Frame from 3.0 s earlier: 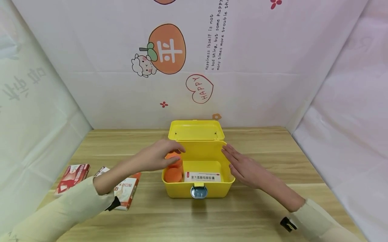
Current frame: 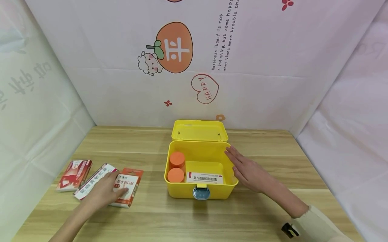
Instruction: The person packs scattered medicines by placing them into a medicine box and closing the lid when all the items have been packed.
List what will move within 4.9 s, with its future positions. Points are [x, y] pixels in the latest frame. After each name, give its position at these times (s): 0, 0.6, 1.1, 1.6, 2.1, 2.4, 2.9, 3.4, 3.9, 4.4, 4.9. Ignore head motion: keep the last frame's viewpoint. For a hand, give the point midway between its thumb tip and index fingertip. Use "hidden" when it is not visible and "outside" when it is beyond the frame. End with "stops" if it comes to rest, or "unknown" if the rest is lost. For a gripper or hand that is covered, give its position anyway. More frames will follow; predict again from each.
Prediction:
orange and white bandage box: [126, 187] [127, 187] [128, 187] [128, 187] [130, 184] [130, 183] [130, 179] [131, 176] [134, 172] [138, 167] [144, 162]
left hand: [127, 181] [129, 182] [128, 180] [125, 175] [127, 173] [128, 172] [128, 169] [129, 167] [131, 161] [134, 156] [139, 151]

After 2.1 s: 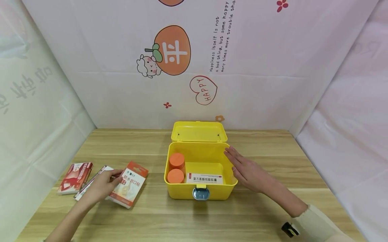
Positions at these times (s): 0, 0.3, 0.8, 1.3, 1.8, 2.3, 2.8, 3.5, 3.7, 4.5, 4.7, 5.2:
orange and white bandage box: [129, 185] [129, 184] [130, 180] [131, 176] [133, 172] [136, 167] [142, 162] [151, 157] [155, 156] [175, 154] [179, 153] [188, 153]
left hand: [127, 175] [128, 174] [128, 171] [129, 168] [131, 163] [133, 158] [138, 152] [149, 148] [153, 146] [172, 145] [177, 144] [186, 143]

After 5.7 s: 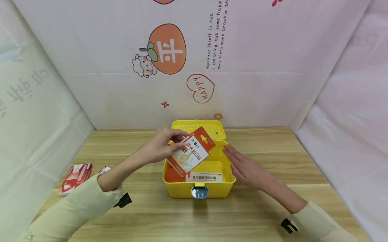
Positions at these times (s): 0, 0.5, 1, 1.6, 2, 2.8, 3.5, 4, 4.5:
orange and white bandage box: [191, 152] [195, 155] [200, 159] [206, 168] [208, 174] [207, 176] stops
left hand: [191, 142] [197, 145] [205, 149] [212, 160] [215, 166] [213, 169] [211, 172] [211, 163] [203, 156]

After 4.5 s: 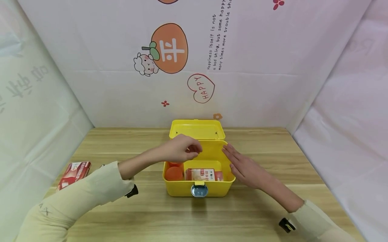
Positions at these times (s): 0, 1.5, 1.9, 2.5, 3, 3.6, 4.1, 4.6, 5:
white, green and magenta medicine box: hidden [95, 187] [95, 187] [95, 187] [95, 187] [96, 184] [99, 183] [99, 181] [101, 179]
left hand: [203, 155] [138, 159] [127, 164] [110, 172] [106, 178] [105, 181] [103, 178] [101, 172] [101, 170]

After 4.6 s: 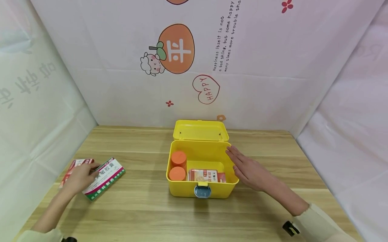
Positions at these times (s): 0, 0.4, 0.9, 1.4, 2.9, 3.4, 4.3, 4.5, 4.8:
white, green and magenta medicine box: [104, 179] [105, 177] [109, 173] [117, 168] [139, 160] [150, 156] [171, 155] [176, 155] [184, 156]
left hand: [104, 169] [105, 168] [109, 165] [117, 161] [138, 151] [148, 148] [170, 144] [175, 144] [183, 145]

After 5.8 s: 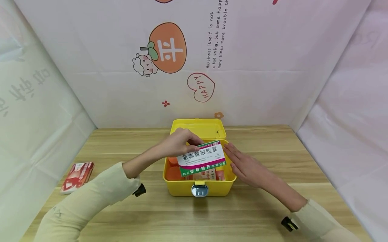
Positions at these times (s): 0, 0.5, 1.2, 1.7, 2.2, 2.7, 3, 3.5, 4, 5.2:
white, green and magenta medicine box: [201, 159] [207, 161] [205, 166] [204, 169] [206, 174] stops
left hand: [206, 148] [212, 152] [210, 157] [210, 160] [211, 167] [209, 171] [210, 167] [200, 159] [187, 156] [157, 168]

